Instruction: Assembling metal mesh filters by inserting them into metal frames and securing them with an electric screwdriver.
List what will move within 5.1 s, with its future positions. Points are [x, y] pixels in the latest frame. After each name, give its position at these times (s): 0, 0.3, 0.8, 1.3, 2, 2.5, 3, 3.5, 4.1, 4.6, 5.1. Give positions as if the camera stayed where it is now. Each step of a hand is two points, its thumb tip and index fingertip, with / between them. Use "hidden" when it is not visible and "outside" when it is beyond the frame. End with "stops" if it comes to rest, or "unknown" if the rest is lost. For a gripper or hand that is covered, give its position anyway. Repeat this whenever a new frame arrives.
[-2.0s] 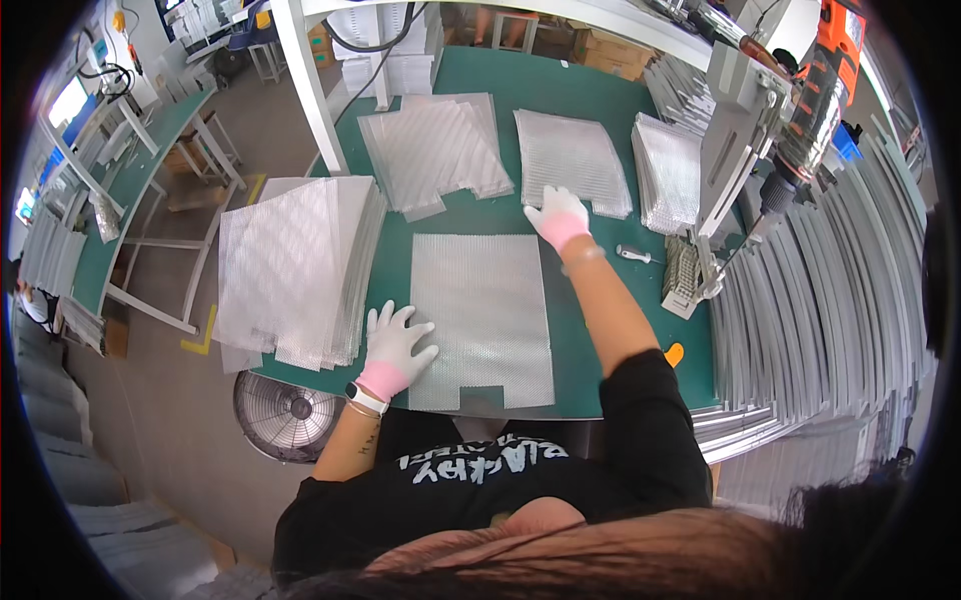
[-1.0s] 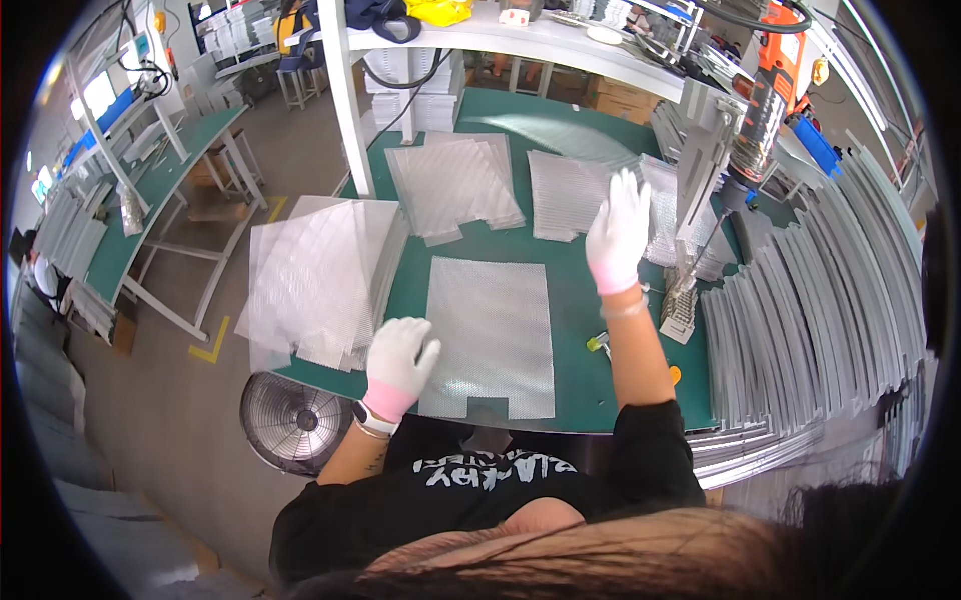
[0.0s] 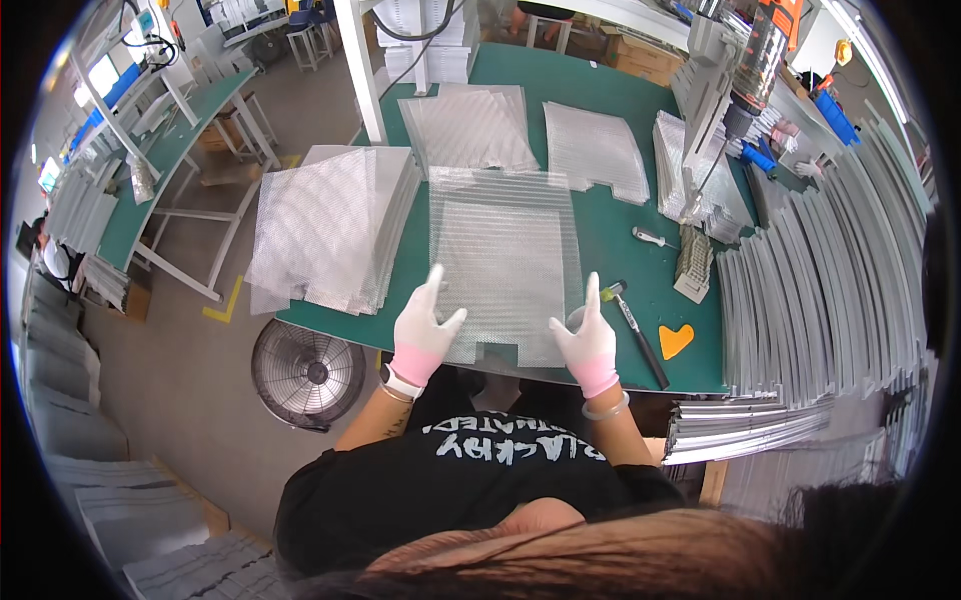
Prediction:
notched metal mesh sheet: [503, 265] [503, 280] [500, 286] [500, 283] [499, 276] [499, 276] [499, 276] [499, 276] hidden hidden hidden
notched metal mesh sheet: [312, 229] [312, 229] [312, 229] [312, 229] [312, 233] [328, 227] [274, 172] [510, 256] [500, 277] [499, 285] [506, 283]
left hand: [456, 310]/[427, 265] [460, 313]/[446, 277] [458, 319]/[446, 285] [456, 319]/[443, 284] [399, 344]/[394, 326] [275, 266]/[249, 252] [228, 290]/[201, 261] [449, 326]/[421, 274] [458, 333]/[452, 303] [454, 334]/[448, 306] [446, 339]/[439, 309]
right hand: [555, 324]/[599, 275] [546, 334]/[584, 289] [540, 338]/[568, 302] [542, 334]/[560, 304] [362, 276]/[380, 262] [362, 264]/[369, 252] [396, 228]/[401, 180] [566, 303]/[594, 255] [548, 325]/[573, 286] [542, 332]/[560, 300] [669, 205]/[687, 206]

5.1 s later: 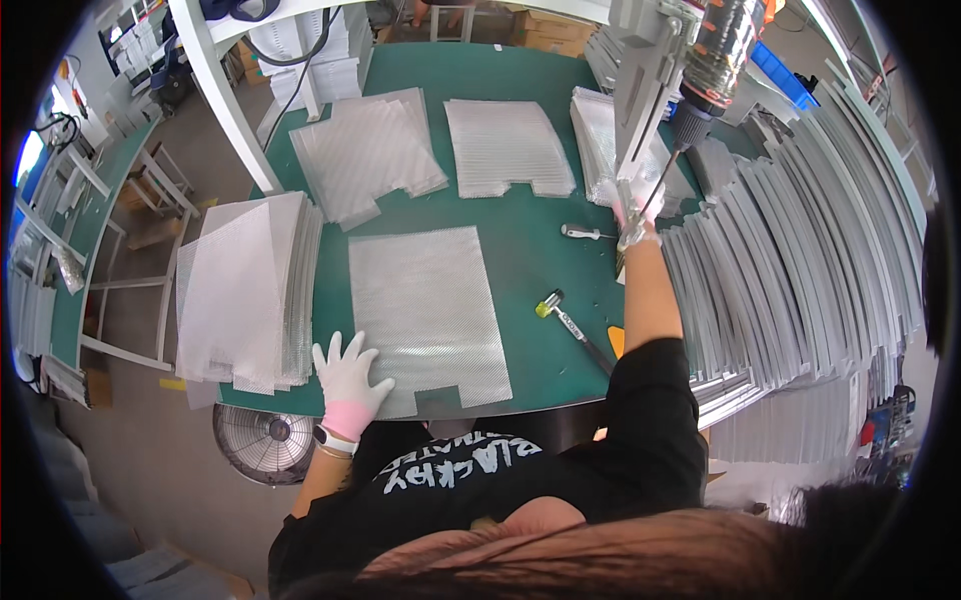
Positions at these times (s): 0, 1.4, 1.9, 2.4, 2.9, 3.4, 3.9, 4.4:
coarse shiny metal mesh sheet: [608, 145] [389, 208] [421, 309] [419, 320] [420, 319] [428, 335] stops
grey filter latch: hidden hidden hidden hidden hidden [625, 283] [448, 450] [448, 446]
left hand: [383, 391]/[367, 362] [400, 330]/[389, 297] [388, 378]/[349, 336] [393, 379]/[362, 341] [387, 373]/[359, 323] [409, 420]/[392, 388] [414, 422]/[429, 422] [416, 425]/[432, 424]
right hand: [589, 184]/[609, 180] [525, 322]/[563, 285] [486, 346]/[523, 289] [474, 350]/[498, 304] [573, 284]/[583, 264] [633, 275]/[640, 260] [463, 433]/[453, 434] [463, 426]/[457, 428]

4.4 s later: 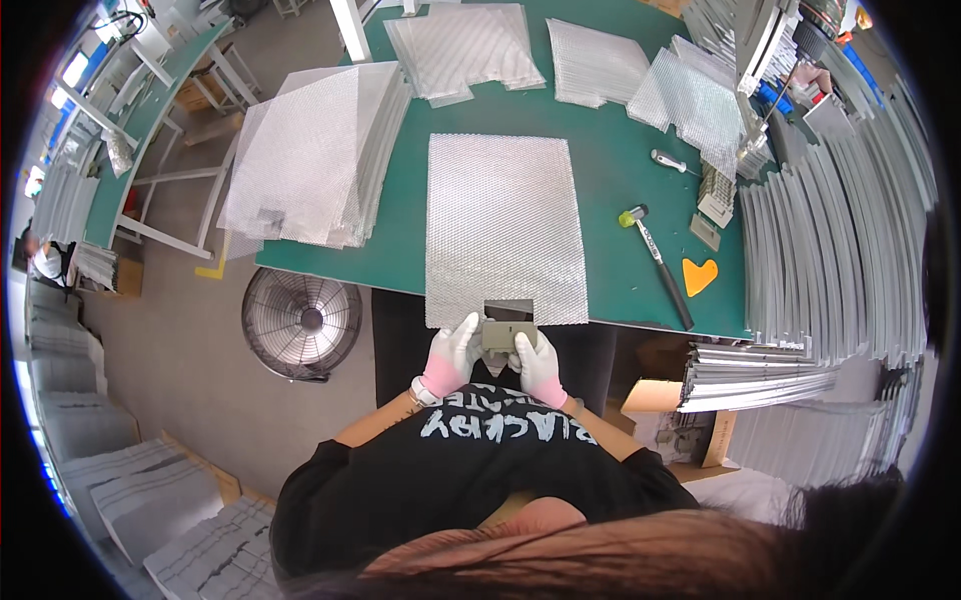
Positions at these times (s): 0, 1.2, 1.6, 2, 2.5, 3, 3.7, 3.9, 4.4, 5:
coarse shiny metal mesh sheet: [505, 228] [505, 228] [515, 260] [522, 267] [547, 221] stops
grey filter latch: [509, 336] [520, 326] [567, 342] [565, 354] [558, 304] stops
bendable metal frame strip: hidden hidden hidden hidden hidden hidden hidden [752, 392] [670, 372] [577, 413]
left hand: [470, 318]/[487, 322] [521, 300]/[534, 271] [556, 316]/[564, 268] [556, 329]/[566, 283] [482, 242]/[469, 201] [502, 310]/[508, 259] [540, 349]/[558, 322] [541, 386]/[564, 363] [537, 336]/[560, 342] [353, 292]/[399, 290]
right hand: [519, 332]/[511, 334] [530, 319]/[509, 329] [575, 324]/[561, 325] [570, 332]/[558, 328] [592, 312]/[599, 292] [709, 362]/[726, 359] [695, 397]/[684, 399] [701, 384]/[689, 388] [598, 349]/[575, 356] [741, 422]/[735, 419]

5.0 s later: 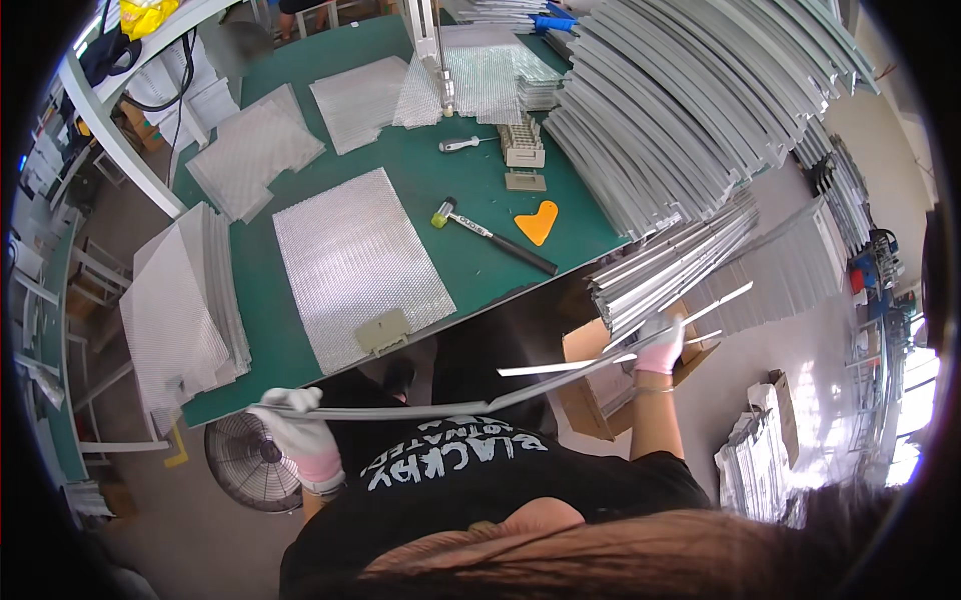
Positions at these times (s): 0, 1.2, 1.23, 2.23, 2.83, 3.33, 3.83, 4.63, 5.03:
coarse shiny metal mesh sheet: [360, 267] [362, 278] [359, 275] [355, 236] [340, 230] [293, 250] [235, 81] [290, 147] [272, 130]
grey filter latch: [383, 331] [363, 351] [360, 345] [371, 287] [369, 290] [360, 379] [275, 220] [326, 253] [314, 268]
bendable metal frame strip: [493, 406] [475, 364] [474, 362] [487, 342] [483, 339] [479, 380] [415, 248] [418, 233] [412, 249]
thin white strip: [601, 360] [632, 362] stops
left hand: [254, 412]/[284, 392] [416, 345]/[431, 331] [410, 334]/[427, 319] [421, 283]/[433, 274] [302, 326]/[293, 300] [281, 424]/[255, 376] [188, 266]/[181, 247] [263, 286]/[256, 269] [190, 261]/[191, 256]
right hand: [676, 311]/[668, 313] [456, 317]/[449, 289] [458, 320]/[454, 287] [425, 254]/[423, 242] [433, 259]/[440, 262] [438, 322]/[433, 311] [370, 165]/[400, 173] [406, 215]/[396, 194] [389, 153]/[414, 167]

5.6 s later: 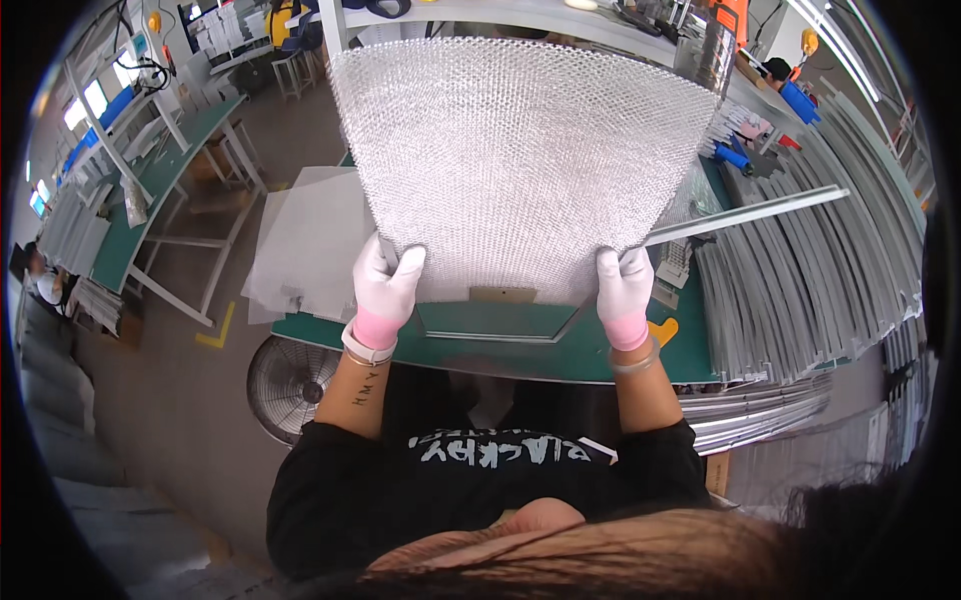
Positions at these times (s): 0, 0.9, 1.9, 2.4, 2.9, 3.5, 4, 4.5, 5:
coarse shiny metal mesh sheet: [514, 172] [504, 289] [494, 420] [498, 401] [509, 298] [504, 301] [499, 312] [497, 313] [492, 308]
grey filter latch: [502, 294] [494, 338] [490, 347] [493, 339] [492, 321] [491, 337] [491, 340] [491, 338] [497, 329]
bendable metal frame strip: [590, 303] [602, 299] [584, 388] [589, 370] [599, 305] [598, 317] [597, 326] [596, 327] [585, 306]
left hand: [416, 248]/[412, 231] [443, 339]/[449, 307] [408, 421]/[458, 398] [413, 381]/[436, 366] [427, 293]/[426, 284] [448, 326]/[433, 307] [455, 346]/[439, 331] [454, 347]/[434, 323] [411, 298]/[408, 287]
right hand: [600, 248]/[603, 255] [533, 337]/[538, 305] [605, 462]/[601, 451] [609, 419]/[605, 412] [615, 287]/[609, 278] [608, 282]/[608, 273] [614, 295]/[609, 283] [615, 295]/[610, 285] [616, 300]/[609, 291]

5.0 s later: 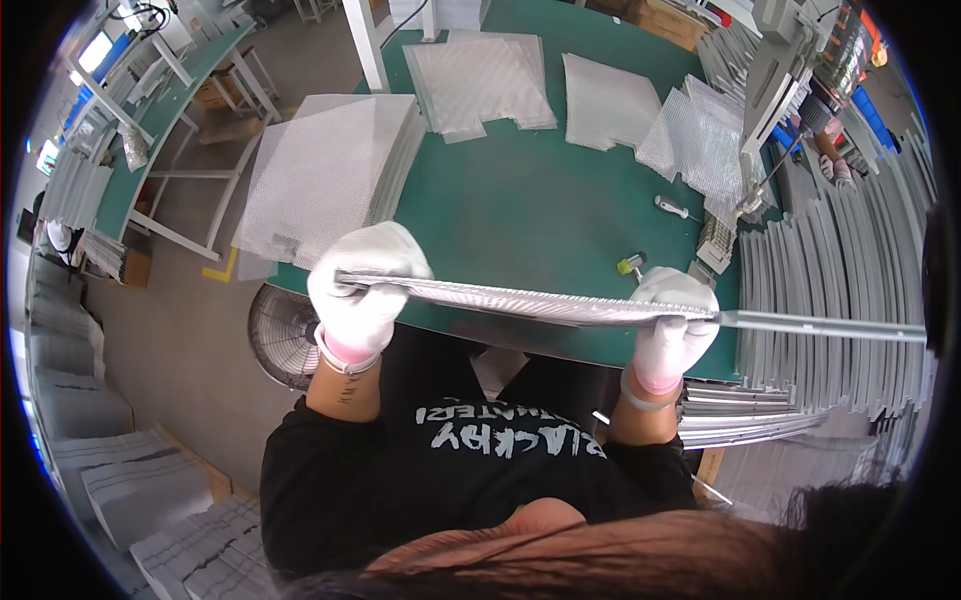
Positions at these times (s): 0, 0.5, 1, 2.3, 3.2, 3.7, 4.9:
coarse shiny metal mesh sheet: [518, 306] [548, 295] [539, 280] [521, 277] [527, 274] [524, 290] [508, 290]
grey filter latch: [519, 313] [533, 315] [524, 312] [498, 320] [517, 331] [511, 339] [484, 345]
bendable metal frame strip: [638, 322] [659, 315] [655, 305] [643, 302] [636, 315] [636, 329] [606, 351]
orange plastic scraper: [703, 324] [703, 324] [693, 328] [722, 321] [718, 367] stops
left hand: [411, 289]/[411, 267] [400, 276]/[397, 252] [406, 239]/[400, 223] [424, 230]/[419, 211] [400, 225]/[401, 214] [407, 238]/[406, 225] [449, 216]/[380, 180]
right hand: [671, 312]/[663, 294] [719, 276]/[709, 259] [693, 328]/[708, 309] [731, 330]/[753, 325] [653, 265]/[713, 199] [689, 288]/[667, 241] [590, 272]/[533, 231]

